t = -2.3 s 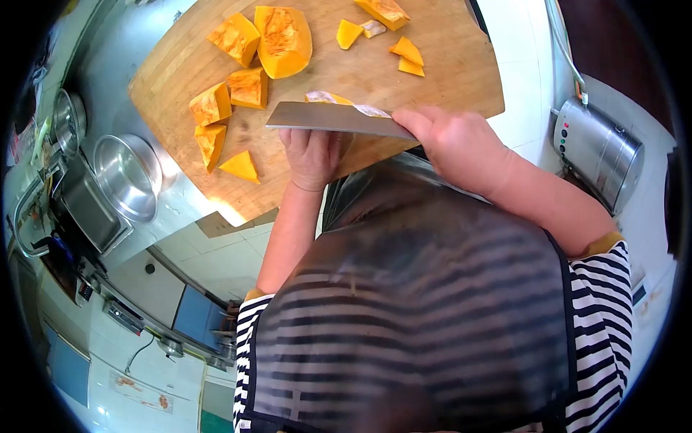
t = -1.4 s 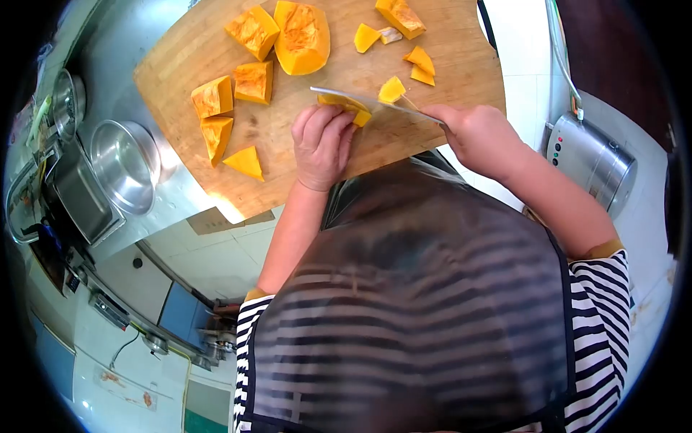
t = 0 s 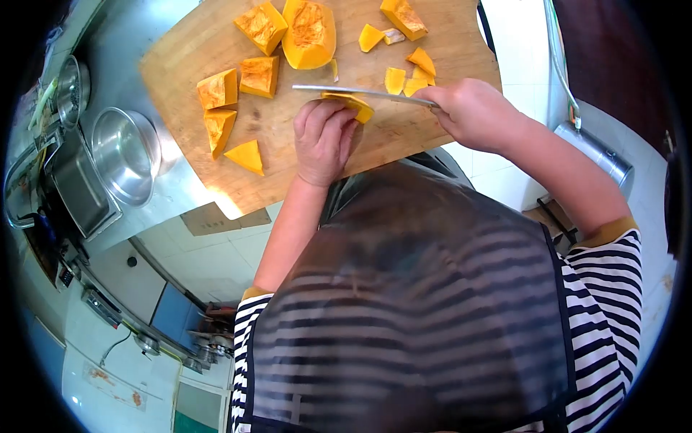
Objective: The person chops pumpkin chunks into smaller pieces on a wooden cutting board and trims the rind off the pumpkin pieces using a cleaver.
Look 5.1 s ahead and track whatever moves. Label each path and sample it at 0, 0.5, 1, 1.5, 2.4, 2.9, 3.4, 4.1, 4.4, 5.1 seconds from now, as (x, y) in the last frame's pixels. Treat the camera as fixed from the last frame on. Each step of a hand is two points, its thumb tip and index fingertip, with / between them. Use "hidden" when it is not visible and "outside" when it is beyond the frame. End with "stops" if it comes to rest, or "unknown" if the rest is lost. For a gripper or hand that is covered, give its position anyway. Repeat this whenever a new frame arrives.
steel cleaver: (362, 92) (324, 90) (393, 91) (391, 86) (390, 101) (362, 91) (372, 85) (385, 85) (385, 84) (397, 83)
pumpkin chunk: (350, 106) (353, 108) (336, 101) (343, 95) (346, 93) (345, 93) (343, 92) (304, 115) (267, 158) (267, 158)
square pumpkin chunk: (258, 76) (258, 76) (258, 76) (258, 76) (258, 76) (258, 76) (258, 76) (258, 76) (260, 76) (353, 94)
left hand: (353, 123)/(353, 113) (351, 123)/(354, 112) (341, 117)/(328, 100) (346, 99)/(347, 105) (351, 95)/(356, 100) (352, 95)/(356, 98) (348, 99)/(351, 99) (311, 129)/(292, 113) (269, 116)/(247, 95) (355, 100)/(340, 86)
right hand: (442, 110)/(423, 96) (408, 118)/(389, 102) (450, 127)/(441, 118) (434, 132)/(433, 121) (445, 144)/(441, 115) (419, 134)/(418, 118) (426, 124)/(422, 110) (438, 120)/(436, 104) (437, 120)/(436, 103) (442, 123)/(442, 104)

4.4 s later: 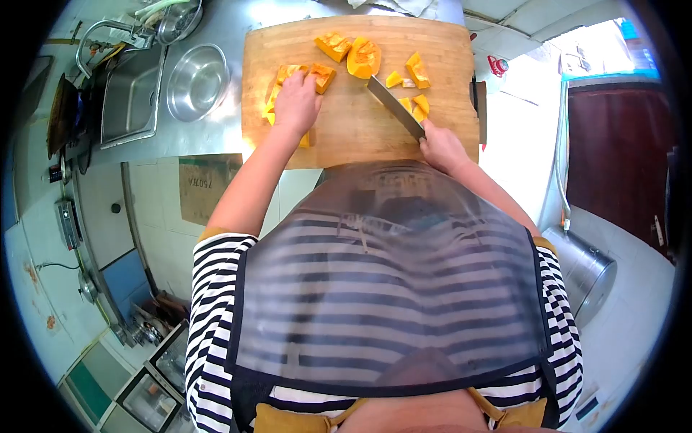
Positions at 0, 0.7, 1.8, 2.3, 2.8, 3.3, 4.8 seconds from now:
steel cleaver: (395, 107) (402, 108) (383, 107) (384, 106) (373, 106) (370, 114) (362, 100)
square pumpkin chunk: (321, 78) (373, 116) (361, 116) (359, 109) (367, 112) hidden (366, 113)
left hand: (317, 99)/(311, 80) (373, 112)/(367, 103) (352, 119)/(360, 110) (356, 119)/(361, 110) (366, 120)/(367, 111) stops
right hand: (423, 140)/(425, 129) (426, 142)/(429, 131) (408, 139)/(410, 127) (412, 143)/(411, 132) (412, 148)/(408, 136) (414, 156)/(409, 142) (409, 130)/(402, 121)

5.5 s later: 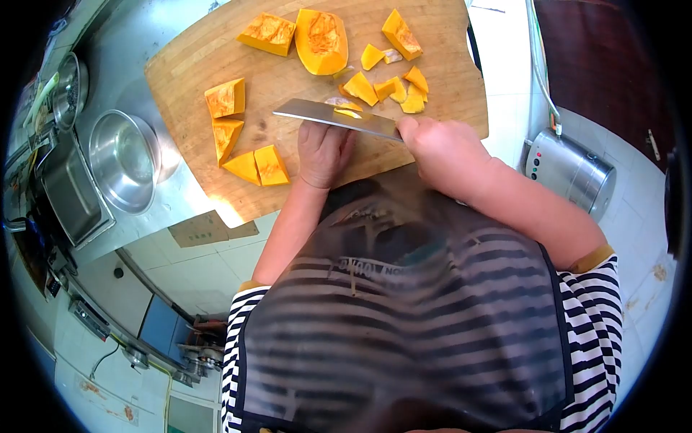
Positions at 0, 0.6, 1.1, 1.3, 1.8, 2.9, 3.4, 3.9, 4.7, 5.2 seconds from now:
steel cleaver: (337, 118) (312, 95) (383, 101) (375, 103) (379, 100) (360, 103) (346, 91) (367, 95) (362, 94) (375, 97)
square pumpkin chunk: (352, 116) (356, 117) (341, 94) (333, 98) (337, 98) (340, 100) (325, 116) (297, 137) (269, 139) (269, 139)
pumpkin chunk: (225, 97) (225, 97) (225, 97) (225, 97) (225, 97) (225, 97) (225, 97) (225, 97) (238, 89) (337, 111)
left hand: (352, 130)/(348, 115) (355, 130)/(352, 119) (348, 111)/(335, 99) (342, 101)/(332, 98) (344, 107)/(344, 108) (344, 107)/(340, 105) (325, 128)/(325, 117) (301, 157)/(290, 135) (237, 108)/(232, 77) (343, 113)/(327, 103)
right hand: (424, 148)/(415, 136) (384, 119)/(378, 110) (431, 136)/(428, 131) (418, 139)/(417, 131) (421, 140)/(416, 112) (411, 138)/(410, 124) (395, 121)/(395, 105) (416, 125)/(416, 110) (412, 125)/(409, 109) (420, 127)/(418, 110)

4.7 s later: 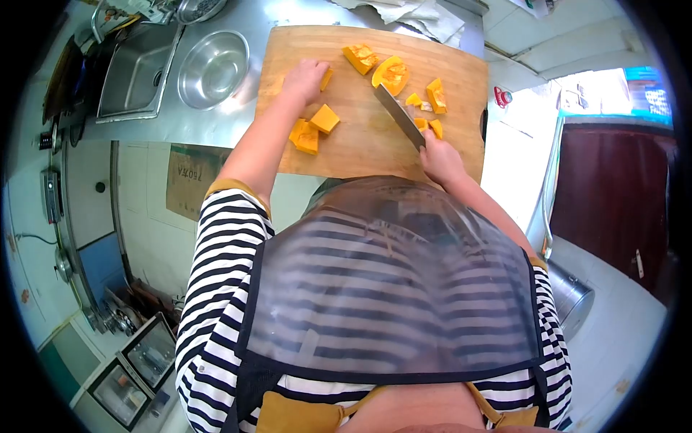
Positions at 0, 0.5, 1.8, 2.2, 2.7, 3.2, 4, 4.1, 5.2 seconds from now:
steel cleaver: (400, 115) (407, 120) (387, 121) (387, 130) (378, 125) (367, 100) (372, 121) (372, 121) (368, 97)
pumpkin chunk: (324, 78) (379, 120) (372, 117) (372, 121) (371, 120) (371, 118) hidden hidden (377, 120)
left hand: (318, 88)/(327, 68) (384, 117)/(375, 113) (374, 138)/(383, 130) (375, 139)/(378, 133) (371, 138)/(378, 131) (373, 138)/(382, 131) (373, 138)/(376, 129) (372, 139)/(375, 129) (372, 135)/(381, 126)
right hand: (424, 148)/(426, 138) (429, 152)/(431, 141) (420, 164)/(418, 152) (422, 178)/(417, 163) (413, 175)/(411, 161) (396, 144)/(398, 134) (420, 154)/(414, 143) (421, 154)/(415, 143) (402, 134)/(402, 126)

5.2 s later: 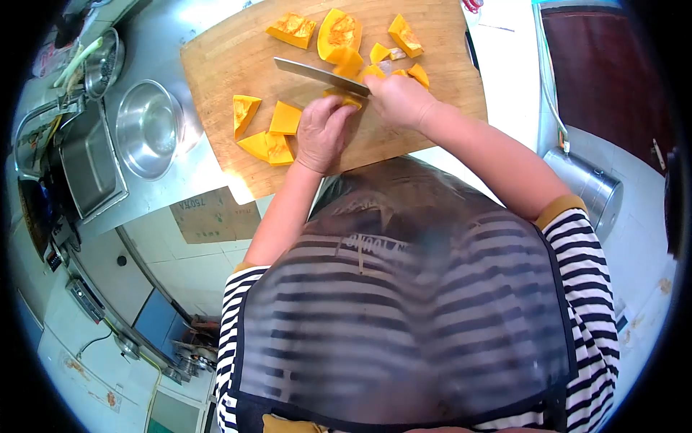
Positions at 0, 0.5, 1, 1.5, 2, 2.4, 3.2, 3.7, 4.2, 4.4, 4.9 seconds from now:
steel cleaver: (321, 76) (386, 86) (375, 84) (374, 94) (345, 84) (374, 81) stops
pumpkin chunk: (279, 148) (279, 148) (279, 148) (279, 148) (279, 148) (279, 148) (279, 148) (279, 148) (279, 148) (272, 150) (259, 144)
square pumpkin chunk: (285, 119) (285, 119) (285, 119) (285, 119) (285, 119) (285, 119) (285, 119) (285, 119) (285, 119) (277, 114) (237, 96)
pumpkin chunk: (344, 99) (340, 97) (347, 96) (349, 98) (345, 99) (337, 113) (304, 128) (304, 128) (304, 128) (303, 121) (268, 108)
pumpkin wedge: (244, 113) (244, 113) (244, 113) (244, 113) (244, 113) (244, 113) (245, 109) (237, 84) (362, 103) stops
triangular pumpkin piece: (255, 145) (255, 145) (255, 145) (255, 145) (255, 145) (255, 145) (255, 145) (255, 145) (255, 145) (254, 146) (221, 141)
left hand: (346, 119)/(351, 107) (344, 108)/(331, 93) (346, 94)/(345, 97) (345, 95)/(346, 99) (344, 98)/(341, 99) (333, 118)/(325, 107) (242, 121)/(230, 104) (248, 90)/(235, 77) (352, 122)/(351, 95) (326, 137)/(325, 116) (283, 118)/(276, 98)
right hand: (380, 102)/(377, 93) (429, 116)/(430, 111) (412, 117)/(407, 96) (416, 125)/(413, 106) (386, 117)/(385, 100) (418, 108)/(414, 95) stops

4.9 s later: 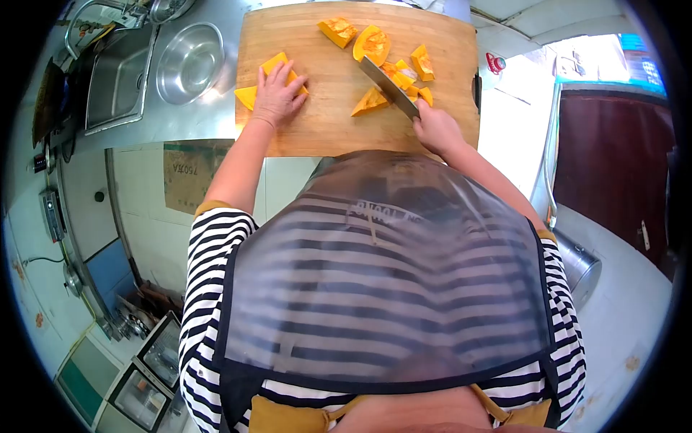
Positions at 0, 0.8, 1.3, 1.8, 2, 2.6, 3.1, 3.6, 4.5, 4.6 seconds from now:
steel cleaver: (388, 88) (388, 88) (372, 96) (373, 95) (381, 92) (376, 95) (369, 102) (354, 98) (339, 88) (352, 83)
pumpkin chunk: (278, 109) (265, 98) stops
pumpkin wedge: (370, 102) (380, 99) (356, 115) (357, 114) (359, 115) (362, 111) (358, 111) stops
left hand: (305, 95)/(307, 76) (373, 115)/(373, 93) (352, 102)/(361, 111) (357, 104)/(355, 111) (357, 106)/(357, 112) (352, 109)/(356, 114) (358, 111)/(366, 116) stops
right hand: (419, 118)/(419, 110) (419, 122)/(421, 110) (405, 126)/(402, 107) (403, 126)/(398, 101) (410, 124)/(405, 105) (409, 130)/(408, 117) (413, 133)/(409, 125) (404, 128)/(397, 121) (374, 123)/(377, 112) (380, 118)/(382, 107)

